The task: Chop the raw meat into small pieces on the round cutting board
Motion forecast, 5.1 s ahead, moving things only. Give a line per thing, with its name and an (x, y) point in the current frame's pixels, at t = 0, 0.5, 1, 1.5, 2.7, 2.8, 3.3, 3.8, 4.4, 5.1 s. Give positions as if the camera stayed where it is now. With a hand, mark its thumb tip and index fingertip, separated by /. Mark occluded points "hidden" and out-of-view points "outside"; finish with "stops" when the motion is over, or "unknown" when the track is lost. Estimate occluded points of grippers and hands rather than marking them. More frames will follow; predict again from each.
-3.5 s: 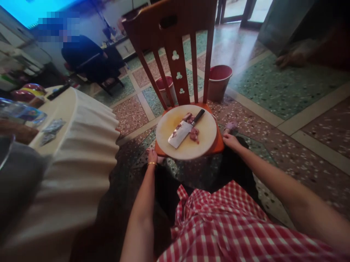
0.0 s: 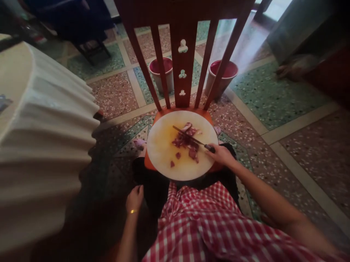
steel cleaver with black handle: (192, 138) (194, 129) (201, 141) (184, 154) (180, 156) (182, 154) (187, 147) (183, 149) (171, 148) (186, 146)
chunk of raw meat: (193, 154) (193, 154) (190, 149) (177, 161) (167, 159) (168, 158) (181, 149) (178, 149) (180, 148) (181, 147)
left hand: (142, 185)/(141, 185) (175, 164)/(176, 161) (189, 155)/(188, 150) (163, 162)/(163, 159) (165, 163)/(166, 163) (167, 161)/(168, 161) (181, 156)/(182, 150) (181, 153)/(182, 148) stops
right hand: (206, 150)/(208, 145) (208, 143)/(209, 137) (216, 155)/(215, 150) (199, 166)/(199, 163) (194, 166)/(196, 165) (196, 161)/(199, 160) (200, 159)/(204, 158) (199, 158)/(191, 150) (188, 155)/(184, 151) (201, 157)/(197, 154)

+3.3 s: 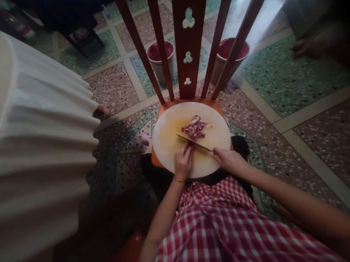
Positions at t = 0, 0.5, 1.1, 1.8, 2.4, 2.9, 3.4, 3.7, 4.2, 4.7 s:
steel cleaver with black handle: (196, 143) (192, 144) (178, 143) (194, 142) (184, 144) (189, 145) (195, 147) (179, 139) (175, 137) (194, 146)
left hand: (191, 154)/(191, 147) (190, 150)/(191, 145) (188, 149)/(190, 146) stops
right hand: (212, 157)/(216, 155) (211, 156)/(201, 146) (198, 152)/(193, 147) (212, 154)/(207, 150) (203, 154)/(197, 148) unknown

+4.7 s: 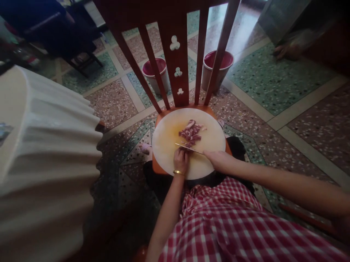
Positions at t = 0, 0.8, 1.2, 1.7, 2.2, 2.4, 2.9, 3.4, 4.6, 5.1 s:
steel cleaver with black handle: (191, 150) (173, 141) (192, 146) (172, 143) (176, 144) (187, 139) (180, 147) (176, 145) (179, 149) (182, 141)
right hand: (212, 160)/(205, 156) (191, 152)/(186, 146) (212, 156)/(206, 152) (189, 152)/(186, 148) (193, 152)/(188, 147) (201, 150)/(197, 144) (196, 155)/(191, 151) (193, 155)/(188, 150) (197, 156)/(189, 149) (192, 152)/(190, 145)

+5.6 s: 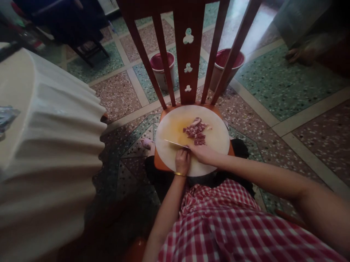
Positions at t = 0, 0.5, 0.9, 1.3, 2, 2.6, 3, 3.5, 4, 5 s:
steel cleaver with black handle: (178, 145) (187, 146) (174, 142) (189, 148) (188, 142) (171, 143) (185, 143) (171, 145) (183, 148) (184, 147)
right hand: (194, 153)/(189, 148) (208, 154)/(202, 149) (189, 151)/(187, 148) (207, 156)/(202, 150) (204, 153)/(199, 146) (189, 152)/(185, 147) (204, 152)/(197, 147) (188, 153)/(185, 149) (203, 154)/(195, 148) (202, 157)/(195, 152)

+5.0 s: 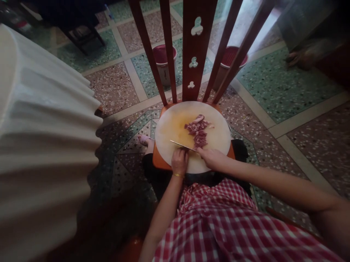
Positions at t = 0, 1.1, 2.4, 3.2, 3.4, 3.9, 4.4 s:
steel cleaver with black handle: (185, 146) (171, 143) (190, 147) (186, 144) (185, 143) (179, 145) (191, 144)
right hand: (204, 157)/(196, 152) (188, 152)/(185, 149) (206, 156)/(199, 150) unknown

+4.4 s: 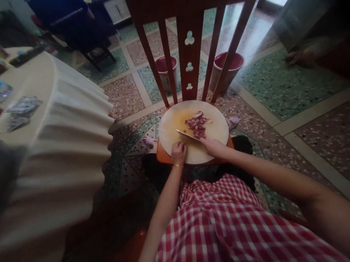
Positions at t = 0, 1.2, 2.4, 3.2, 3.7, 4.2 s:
steel cleaver with black handle: (190, 138) (176, 137) (190, 127) (191, 141) (182, 138) (186, 139)
right hand: (207, 148)/(202, 143) (193, 147)/(190, 144) (207, 130)/(204, 129) (209, 150)/(204, 144) (198, 146)/(194, 142) (203, 145)/(197, 141)

